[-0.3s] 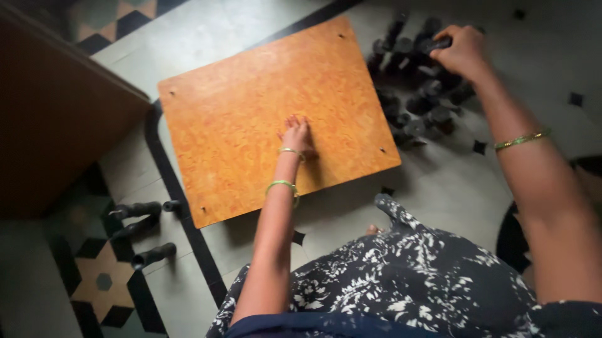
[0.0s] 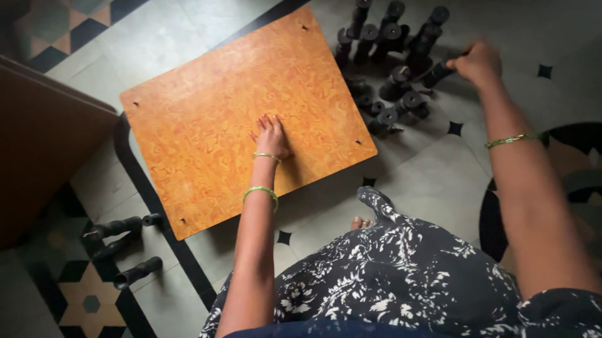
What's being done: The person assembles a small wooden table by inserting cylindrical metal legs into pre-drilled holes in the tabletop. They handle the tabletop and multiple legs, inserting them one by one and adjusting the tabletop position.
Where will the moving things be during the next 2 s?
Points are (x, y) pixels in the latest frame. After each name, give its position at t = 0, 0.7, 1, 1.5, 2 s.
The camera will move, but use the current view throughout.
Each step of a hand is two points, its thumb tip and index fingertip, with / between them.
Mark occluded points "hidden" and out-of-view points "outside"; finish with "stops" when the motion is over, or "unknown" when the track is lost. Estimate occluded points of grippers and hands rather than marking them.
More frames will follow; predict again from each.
orange wooden tabletop: (247, 122) (247, 122) (247, 122) (253, 119) (232, 121)
left hand: (290, 155)/(272, 115) (293, 154)/(274, 114) (296, 143)/(289, 117) (294, 164)/(299, 147) (276, 154)/(277, 135)
right hand: (447, 65)/(463, 56) (439, 110)/(446, 100) (379, 70)/(386, 66) (343, 78)/(362, 73) (348, 63)/(349, 60)

